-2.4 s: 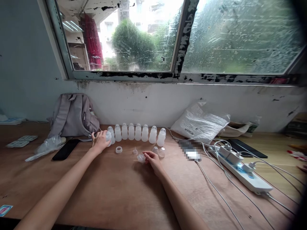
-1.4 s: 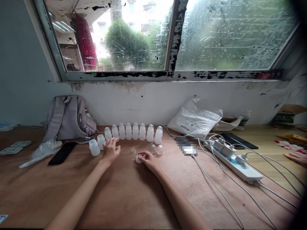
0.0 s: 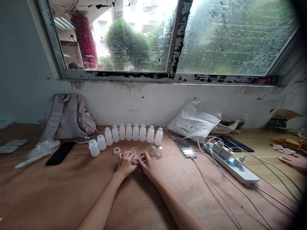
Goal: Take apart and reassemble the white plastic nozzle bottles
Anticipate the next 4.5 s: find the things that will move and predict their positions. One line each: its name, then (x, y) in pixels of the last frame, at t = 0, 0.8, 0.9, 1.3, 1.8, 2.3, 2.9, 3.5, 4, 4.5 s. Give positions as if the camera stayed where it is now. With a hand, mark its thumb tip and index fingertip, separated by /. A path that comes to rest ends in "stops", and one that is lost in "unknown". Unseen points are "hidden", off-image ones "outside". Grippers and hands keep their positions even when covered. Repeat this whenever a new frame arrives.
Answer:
white plastic bottle: (108, 137) (108, 137) (108, 137) (108, 137) (108, 137) (108, 137) (112, 134) (133, 156) (139, 160) (141, 163)
white screw ring: (134, 160) (122, 151) (122, 151) stops
clear nozzle tip: (137, 158) (139, 153) stops
clear bottle cap: (107, 130) (107, 130) (107, 130) (107, 130) (107, 130) (107, 130) (110, 127) (133, 148) (140, 145) (143, 148)
left hand: (138, 164)/(137, 157) (123, 152)/(121, 148) (123, 152)/(120, 146) (122, 152)/(121, 147) (121, 152)/(120, 147) (114, 137)/(114, 132) (114, 129)/(110, 125) (134, 151)/(133, 143) (143, 162)/(141, 155) (144, 163)/(145, 163)
right hand: (137, 159)/(140, 158) (140, 153)/(138, 151) (140, 153)/(138, 151) (139, 152)/(138, 150) (142, 149)/(142, 148) (145, 149)/(145, 148) (147, 150)/(145, 149) (147, 147)/(143, 146) (140, 149)/(140, 145) (145, 145)/(139, 145)

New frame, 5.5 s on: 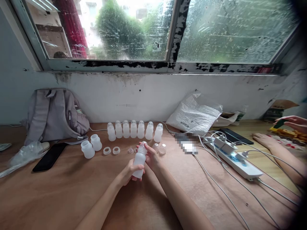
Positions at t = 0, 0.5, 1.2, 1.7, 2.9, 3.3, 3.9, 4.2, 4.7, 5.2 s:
white plastic bottle: (139, 165) (134, 167) (129, 159) (127, 157) (136, 168) (134, 165) (137, 168) (139, 169) (138, 168) (137, 167)
white screw ring: hidden (142, 155) (131, 147) (127, 146) (140, 154) (138, 152) (141, 153) (144, 156) (142, 154) (144, 150)
clear nozzle tip: hidden (144, 151) (131, 142) (127, 141) (142, 149) (140, 147) (143, 148) (145, 151) (144, 150) (146, 146)
clear bottle cap: (142, 148) (146, 144) (148, 147) (151, 147) stops
left hand: (143, 166)/(144, 163) (134, 166)/(146, 167) (129, 156)/(137, 154) (128, 153)/(134, 152) (135, 165)/(145, 167) (133, 162)/(143, 163) (137, 167)/(146, 164) (140, 168)/(148, 166) (139, 166)/(146, 165) (136, 160)/(146, 163)
right hand: (146, 143)/(140, 143) (150, 141)/(145, 140) (147, 147)/(148, 143) (149, 148)/(150, 143) (141, 151)/(135, 150) (142, 148)/(135, 149) (146, 145)/(142, 148) (147, 145)/(145, 148) (145, 146)/(144, 150) (148, 145)/(146, 143)

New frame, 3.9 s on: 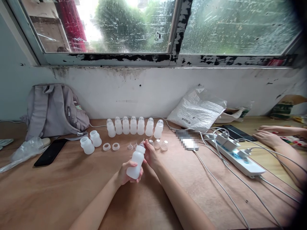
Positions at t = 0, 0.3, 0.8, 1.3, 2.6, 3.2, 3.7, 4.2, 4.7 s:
white plastic bottle: (136, 164) (137, 166) (136, 164) (136, 164) (103, 133) stops
white screw ring: (141, 149) (143, 152) (141, 151) (143, 146) (140, 150) (137, 154) (133, 152) (131, 154) (130, 153)
clear nozzle tip: (142, 144) (144, 147) (144, 146) (145, 142) (142, 148) (140, 152) (135, 150) (134, 152) (133, 152)
left hand: (136, 163)/(145, 160) (139, 164)/(147, 162) (137, 162)/(145, 161) (135, 156)/(145, 159) (105, 130)/(103, 125) (109, 128)/(106, 122) (136, 157)/(136, 149) (133, 157)/(134, 149) (132, 157)/(133, 149)
right hand: (145, 141)/(141, 145) (146, 141)/(144, 144) (144, 143)/(144, 146) (147, 141)/(145, 140) (142, 145)/(141, 146) (140, 147)/(139, 148) (135, 149)/(134, 149) (133, 151)/(134, 153) (134, 152)/(132, 150)

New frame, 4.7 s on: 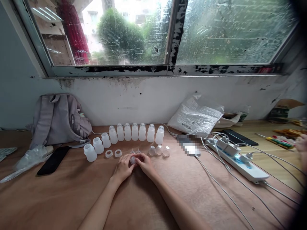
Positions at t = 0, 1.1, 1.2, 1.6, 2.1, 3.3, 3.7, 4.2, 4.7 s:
white plastic bottle: (113, 135) (113, 135) (113, 135) (113, 135) (113, 135) (113, 135) (113, 135) (114, 134) (130, 158)
white screw ring: (133, 160) (123, 153) stops
clear nozzle tip: (136, 159) (143, 153) stops
clear bottle cap: (112, 128) (112, 128) (112, 128) (112, 128) (112, 128) (112, 128) (112, 128) (113, 128) (129, 151)
left hand: (135, 164)/(135, 155) (123, 155)/(121, 149) (123, 155)/(121, 148) (123, 155)/(122, 149) (133, 161)/(134, 158) (133, 158)/(134, 156) (116, 130)/(113, 125) (116, 129)/(112, 125) (129, 153)/(128, 146)
right hand: (137, 159)/(135, 156) (146, 156)/(140, 151) (145, 156)/(140, 150) (145, 155)/(141, 149) (144, 154)/(140, 149) (145, 153)/(141, 145) (145, 153)/(142, 145) (145, 153)/(143, 145) (145, 153)/(142, 149)

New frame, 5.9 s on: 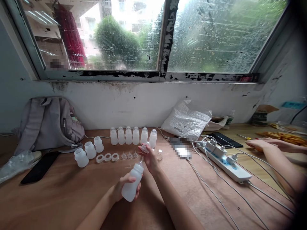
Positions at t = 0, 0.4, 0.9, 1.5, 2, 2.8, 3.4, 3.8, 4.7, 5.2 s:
white plastic bottle: (132, 185) (130, 175) (129, 172) (133, 176) (132, 182) (135, 183) (129, 177) (129, 176) (127, 169) (124, 166)
white screw ring: (138, 169) (132, 159) (129, 158) (135, 162) (136, 165) (137, 163) (133, 161) (132, 160) (141, 155) (138, 159)
clear nozzle tip: (141, 164) (133, 154) (130, 153) (135, 159) (137, 160) (139, 159) (134, 157) (134, 156) (144, 153) (140, 156)
clear bottle cap: (145, 148) (152, 151) (161, 161) stops
left hand: (135, 177)/(142, 175) (132, 168)/(137, 164) (130, 165)/(134, 162) (139, 176)/(137, 166) (136, 182)/(138, 183) (140, 180)/(140, 178) (135, 174)/(136, 169) (136, 173)/(135, 168) (129, 163)/(130, 160) (130, 169)/(125, 154)
right hand: (146, 146)/(141, 145) (150, 151)/(151, 147) (158, 161)/(162, 158) (132, 161)/(132, 159) (132, 165)/(131, 166) (133, 161)/(133, 164) (135, 161)/(134, 160) (134, 161)/(132, 158) (145, 151)/(143, 148) (142, 154)/(139, 152)

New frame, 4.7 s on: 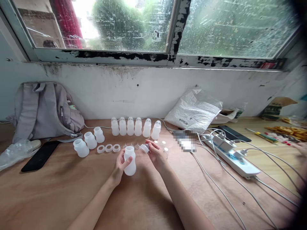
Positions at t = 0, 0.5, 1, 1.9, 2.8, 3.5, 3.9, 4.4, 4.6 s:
white plastic bottle: (130, 162) (126, 158) (115, 140) (107, 132) stops
white screw ring: (144, 148) (141, 152) (142, 152) (138, 155) (127, 165) (98, 158) stops
clear nozzle tip: (147, 146) (143, 149) (145, 150) (142, 153) (130, 164) (127, 156) (126, 153) stops
left hand: (132, 156)/(132, 153) (132, 162)/(127, 146) (116, 136)/(114, 131) (108, 127)/(107, 121) (129, 169)/(130, 160) (100, 160)/(97, 156) (99, 161)/(97, 155) (99, 160)/(97, 153) (103, 154)/(104, 147)
right hand: (149, 144)/(146, 141) (146, 147)/(143, 145) (147, 147)/(143, 145) (142, 150)/(140, 149) (130, 161)/(130, 162) (128, 156)/(127, 151) (127, 154)/(125, 150) (131, 156)/(127, 152) (141, 157)/(137, 154)

